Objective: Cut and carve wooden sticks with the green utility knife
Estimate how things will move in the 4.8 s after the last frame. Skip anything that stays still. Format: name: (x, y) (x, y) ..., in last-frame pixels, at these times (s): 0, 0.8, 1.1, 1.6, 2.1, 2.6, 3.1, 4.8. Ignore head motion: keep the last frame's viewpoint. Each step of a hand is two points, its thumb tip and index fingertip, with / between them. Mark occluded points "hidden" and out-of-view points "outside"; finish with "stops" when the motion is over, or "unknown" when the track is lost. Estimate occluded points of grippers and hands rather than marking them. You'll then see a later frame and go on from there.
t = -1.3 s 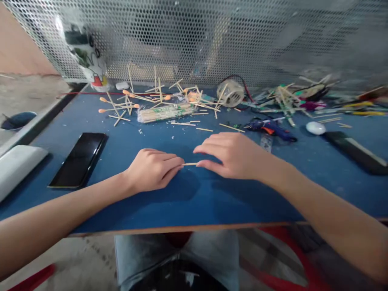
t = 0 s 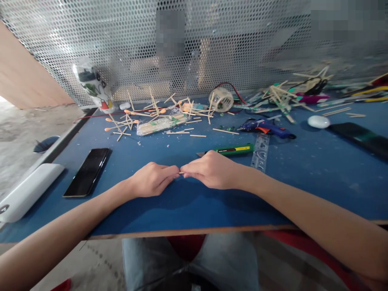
green utility knife: (230, 150) (230, 150) (230, 150) (230, 150) (230, 150) (230, 150) (230, 150) (213, 163)
wooden stick: (181, 173) (181, 179) (181, 167) (181, 170) (181, 174) (190, 164) (186, 164) (178, 185)
left hand: (174, 176)/(174, 181) (175, 181)/(176, 186) (176, 170)/(179, 170) (172, 172)/(175, 174) (172, 176)/(179, 177) (164, 155)/(170, 156) (169, 157)/(173, 152) (175, 182)/(178, 186)
right hand: (186, 175)/(184, 176) (187, 178)/(186, 182) (186, 166)/(188, 168) (186, 171)/(183, 174) (188, 178)/(181, 179) (192, 167)/(194, 175) (189, 169)/(190, 177) (206, 166)/(211, 165)

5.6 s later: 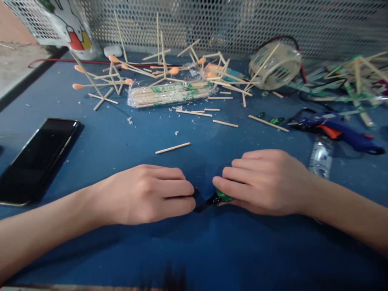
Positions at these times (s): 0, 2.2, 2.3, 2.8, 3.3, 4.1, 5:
right hand: (220, 194)/(222, 185) (224, 193)/(231, 190) (223, 193)/(230, 189) (224, 194)/(233, 192) (224, 197)/(231, 196) (222, 196)/(229, 189) (221, 199)/(231, 195)

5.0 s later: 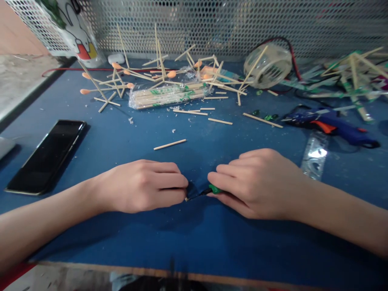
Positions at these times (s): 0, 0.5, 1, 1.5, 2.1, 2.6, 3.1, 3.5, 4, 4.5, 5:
green utility knife: (213, 189) (214, 189) (214, 189) (214, 190) (214, 198) (216, 202) (214, 206) (219, 202) (219, 183) (227, 156) (226, 178)
wooden stick: (186, 199) (186, 198) (186, 198) (186, 198) (186, 200) (184, 198) (182, 196) (181, 194) (175, 196) (176, 193) (175, 189)
right hand: (213, 190)/(223, 186) (214, 190)/(223, 187) (214, 190)/(222, 187) (214, 191)/(223, 190) (224, 197)/(232, 204) (239, 204)/(230, 207) (229, 207)/(230, 210) (222, 207)/(231, 202) (215, 190)/(227, 179) (210, 178)/(226, 181) (231, 126)/(227, 194)

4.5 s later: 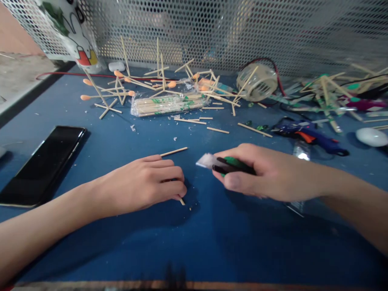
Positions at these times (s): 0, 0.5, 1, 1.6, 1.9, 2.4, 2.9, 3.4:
green utility knife: (230, 166) (230, 186) (232, 185) (227, 174) (218, 181) (213, 183) (212, 186) (214, 193)
left hand: (180, 197)/(179, 196) (177, 190)/(179, 192) (178, 189)/(180, 192) (174, 189)/(181, 195) (177, 192)/(179, 194) (177, 193)/(182, 197) (177, 195)/(183, 197) (177, 197)/(187, 197)
right hand: (219, 186)/(229, 188) (233, 138)/(233, 201) (233, 138)/(236, 199) (225, 181)/(212, 175) (216, 186)/(222, 176) (212, 187)/(223, 177) (212, 187)/(222, 180) (220, 192)/(229, 193)

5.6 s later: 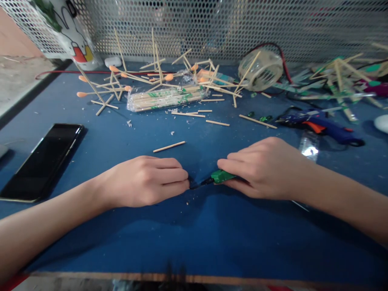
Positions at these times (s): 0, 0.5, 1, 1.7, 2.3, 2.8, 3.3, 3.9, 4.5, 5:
green utility knife: (221, 176) (220, 179) (238, 168) (212, 172) (211, 172) (210, 170) (212, 176) (218, 172) stops
wooden stick: hidden hidden (182, 186) (180, 183) (180, 183) (180, 184) (181, 185) (180, 179) stops
right hand: (221, 175)/(232, 171) (224, 177)/(233, 175) (233, 171)/(238, 161) (211, 171)/(219, 163) (210, 170)/(219, 163) (210, 169)/(222, 165) (211, 178)/(227, 175) (217, 175)/(229, 166) (213, 170)/(224, 164) (213, 172)/(227, 169)

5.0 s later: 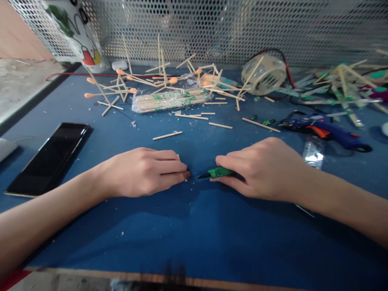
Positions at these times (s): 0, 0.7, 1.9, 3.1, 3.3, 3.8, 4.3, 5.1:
green utility knife: (219, 172) (218, 180) (217, 170) (216, 167) (214, 168) (213, 168) (212, 166) (213, 169)
left hand: (178, 182)/(186, 181) (176, 183)/(187, 179) (174, 186)/(185, 182) (171, 177)/(181, 178) stops
right hand: (216, 174)/(230, 171) (221, 183)/(234, 182) (214, 171)/(227, 167) (214, 167)/(222, 162) (213, 167)/(220, 162) (212, 166)/(222, 162) (208, 168)/(220, 161) (210, 172)/(224, 165)

